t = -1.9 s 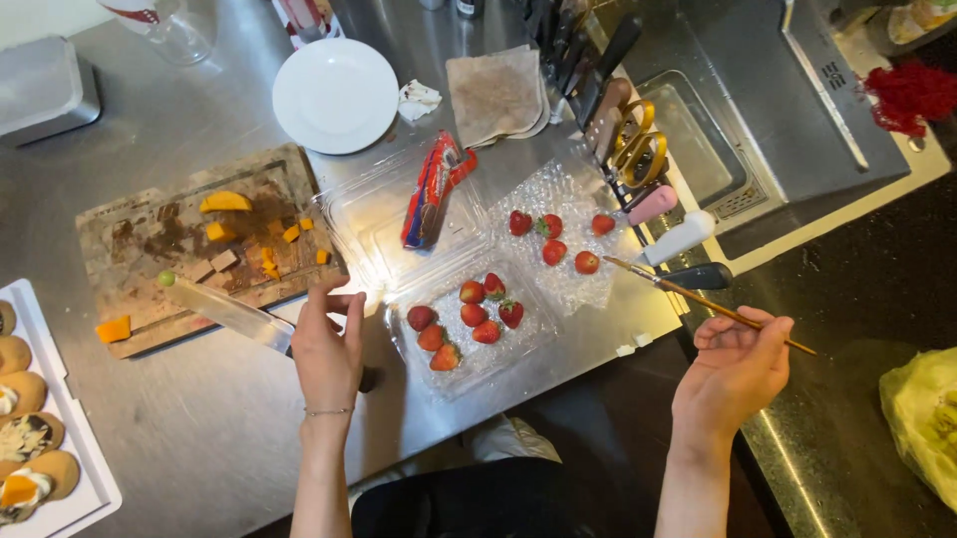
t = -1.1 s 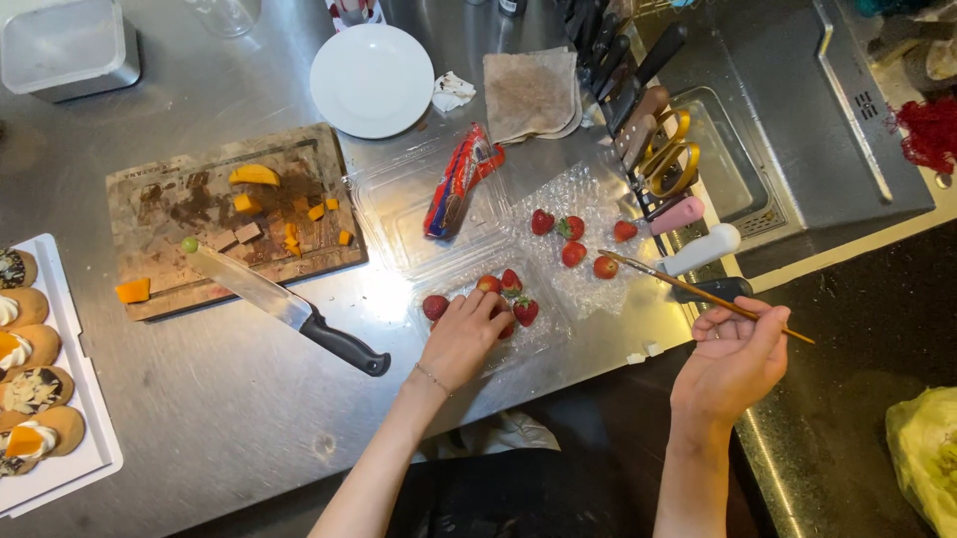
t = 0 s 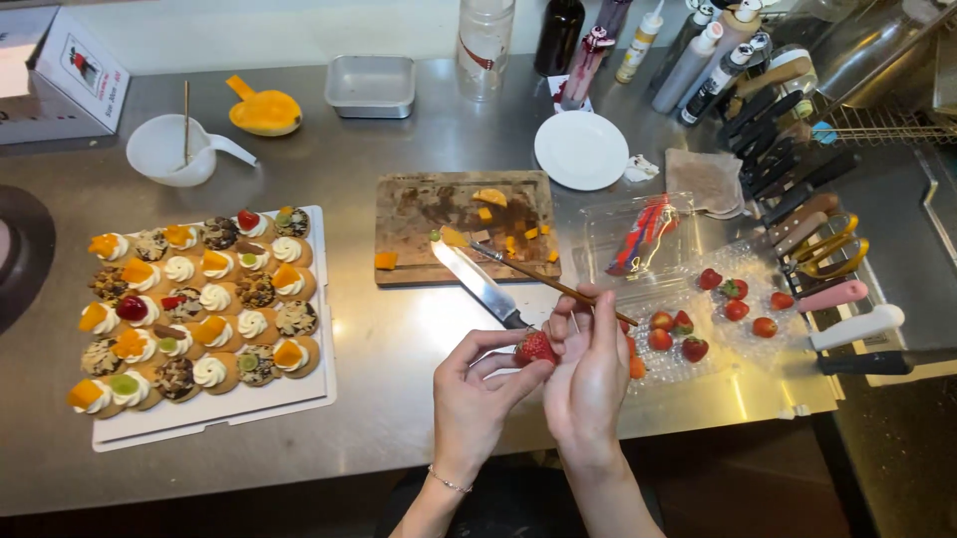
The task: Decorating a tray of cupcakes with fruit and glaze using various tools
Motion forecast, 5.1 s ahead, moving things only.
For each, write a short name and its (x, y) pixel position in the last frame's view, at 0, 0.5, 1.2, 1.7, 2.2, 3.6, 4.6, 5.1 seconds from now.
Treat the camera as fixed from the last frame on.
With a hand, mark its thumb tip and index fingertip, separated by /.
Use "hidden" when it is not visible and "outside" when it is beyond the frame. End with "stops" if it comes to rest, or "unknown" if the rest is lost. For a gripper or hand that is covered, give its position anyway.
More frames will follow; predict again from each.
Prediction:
wooden-handled fan brush: (538, 278) (557, 275) (551, 248) (298, 201) (201, 146) (216, 432) (29, 415) (122, 389)
red strawberry: (537, 348) (542, 359) (583, 322) (179, 305) (35, 301) (117, 401) outside (34, 374)
left hand: (547, 366)/(527, 341) (519, 347)/(534, 346) (565, 329)/(562, 322) (174, 309)/(197, 305) (31, 311)/(65, 307) (125, 396)/(138, 394) (8, 367)/(32, 359) (44, 358)/(66, 347)
right hand: (611, 296)/(583, 291) (621, 311)/(593, 297) (615, 259)/(586, 256) (337, 198)/(322, 202) (204, 128)/(211, 144) (230, 446)/(235, 429) (34, 437)/(59, 417) (142, 405)/(152, 392)

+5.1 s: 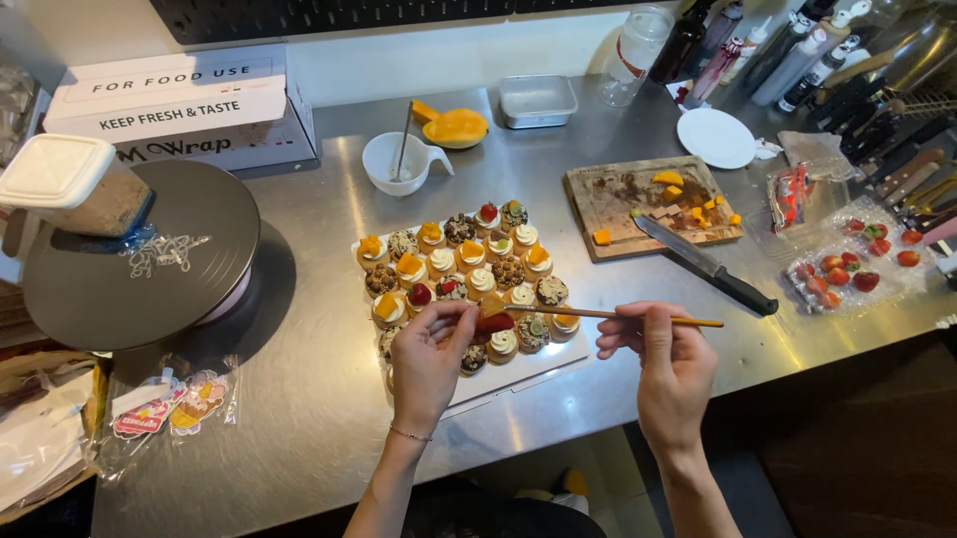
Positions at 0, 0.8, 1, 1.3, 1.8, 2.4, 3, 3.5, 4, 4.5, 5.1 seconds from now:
wooden-handled fan brush: (601, 314) (599, 336) (589, 340) (602, 332) (706, 312) (728, 348) (713, 339) (700, 343) (723, 356) (675, 327) (662, 344)
red strawberry: (493, 321) (498, 296) (500, 291) (504, 286) (521, 267) (515, 293) (484, 273) (497, 331) (466, 244) (455, 275) (501, 331)
left hand: (474, 314)/(475, 308) (486, 286)/(488, 284) (488, 285)/(489, 284) (490, 282)/(491, 278) (525, 256)/(521, 256) (525, 281)/(520, 280) (487, 261)/(483, 260) (506, 320)/(499, 318) (467, 236)/(463, 235) (457, 262)/(452, 261) (509, 319)/(504, 318)
right hand: (663, 310)/(625, 313) (637, 342)/(610, 333) (615, 361)/(594, 348) (638, 348)/(609, 334) (761, 331)/(726, 321) (784, 370)/(750, 360) (770, 357)/(735, 350) (758, 361)/(723, 353) (781, 376)/(746, 366) (728, 342)/(695, 337) (714, 360)/(683, 353)

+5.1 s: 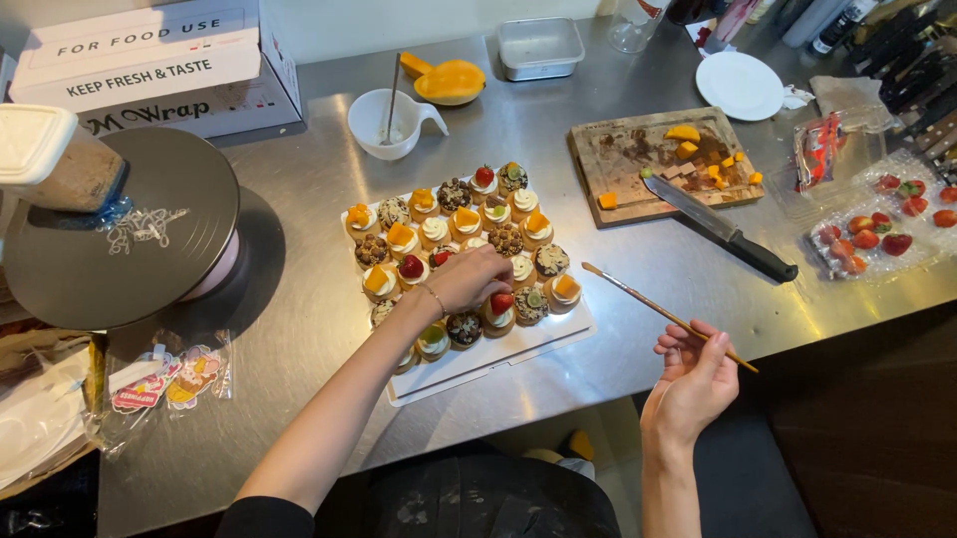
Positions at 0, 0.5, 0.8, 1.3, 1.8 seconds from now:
wooden-handled fan brush: (668, 317) (676, 321) (677, 321) (697, 327) (696, 322)
red strawberry: (501, 302) (503, 300) (499, 286) (518, 261) (521, 268)
left hand: (508, 290)/(504, 288) (511, 289)/(505, 286) (509, 272)/(503, 272) (533, 251)/(524, 251) (533, 260)/(524, 257)
right hand: (724, 335)/(691, 327) (732, 343)/(697, 332) (733, 343)/(699, 332) (752, 353)/(717, 341) (751, 347)/(717, 335)

